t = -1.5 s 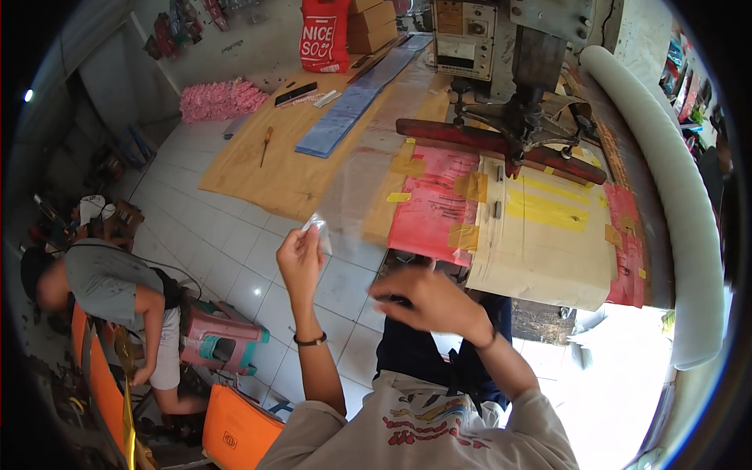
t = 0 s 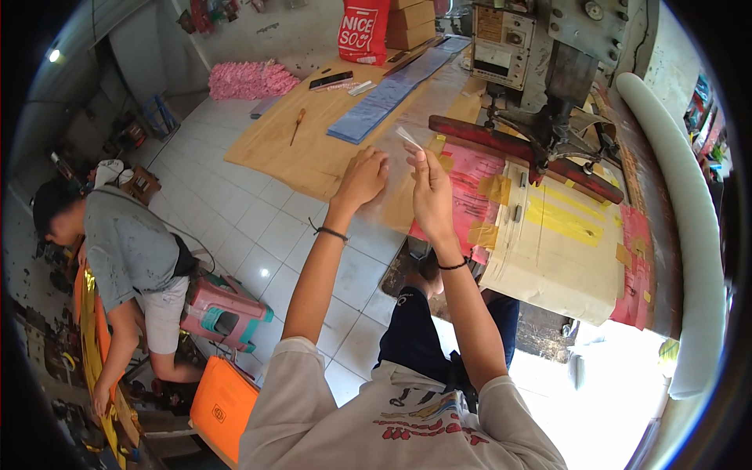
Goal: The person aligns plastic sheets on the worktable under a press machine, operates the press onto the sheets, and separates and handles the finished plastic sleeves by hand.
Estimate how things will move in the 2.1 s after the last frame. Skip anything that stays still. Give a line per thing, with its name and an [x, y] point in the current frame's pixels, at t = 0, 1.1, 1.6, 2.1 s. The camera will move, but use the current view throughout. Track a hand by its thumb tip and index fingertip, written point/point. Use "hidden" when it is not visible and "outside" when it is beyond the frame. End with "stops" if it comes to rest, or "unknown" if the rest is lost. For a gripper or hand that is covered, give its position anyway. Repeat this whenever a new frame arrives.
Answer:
long clear plastic sheet: [421, 117] hidden hidden [681, 284]
left hand: [383, 168]/[387, 156] [419, 145]/[419, 130] [417, 141]/[414, 134] [534, 244]/[553, 201]

